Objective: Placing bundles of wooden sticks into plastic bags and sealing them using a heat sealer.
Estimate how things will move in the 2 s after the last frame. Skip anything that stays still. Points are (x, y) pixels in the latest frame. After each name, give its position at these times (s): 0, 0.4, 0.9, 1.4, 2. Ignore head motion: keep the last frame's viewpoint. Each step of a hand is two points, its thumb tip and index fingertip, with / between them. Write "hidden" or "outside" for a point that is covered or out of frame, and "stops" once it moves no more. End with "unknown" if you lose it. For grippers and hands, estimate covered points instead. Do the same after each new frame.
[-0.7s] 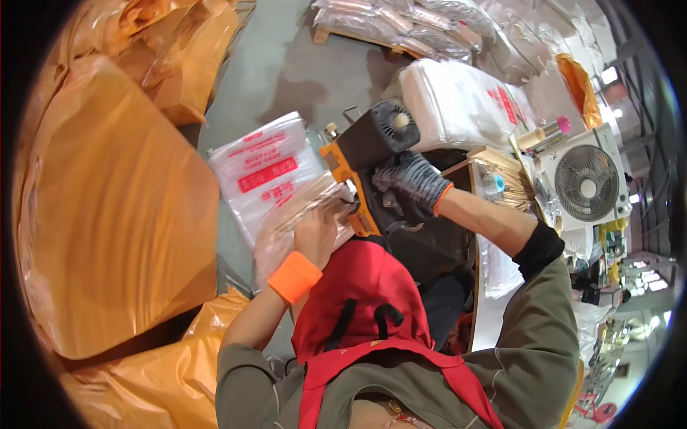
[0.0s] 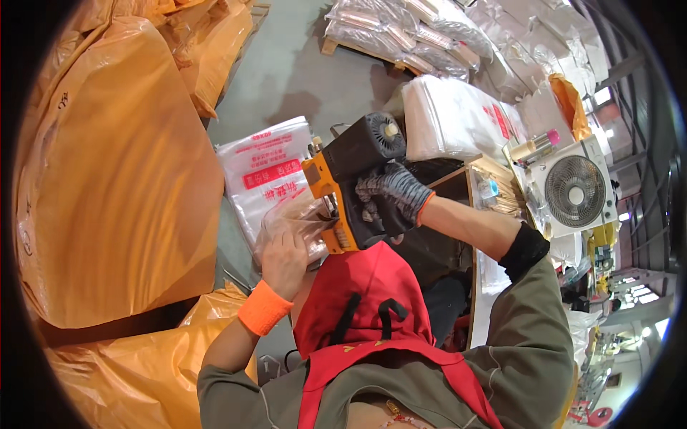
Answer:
yellow and black handheld bag sealing machine: (352, 180) (325, 199) (308, 217) (372, 144) (385, 199)
clear plastic bag of wooden sticks: (295, 223) (276, 241) (269, 256) (307, 237) (303, 215)
left hand: (302, 248)/(296, 242) (284, 267)/(283, 265) (259, 264)/(266, 256) (319, 303)/(323, 302) (287, 245)/(283, 259)
right hand: (360, 186)/(359, 184) (336, 206)/(338, 203) (325, 214)/(327, 219) (375, 168)/(376, 149) (380, 207)/(381, 199)

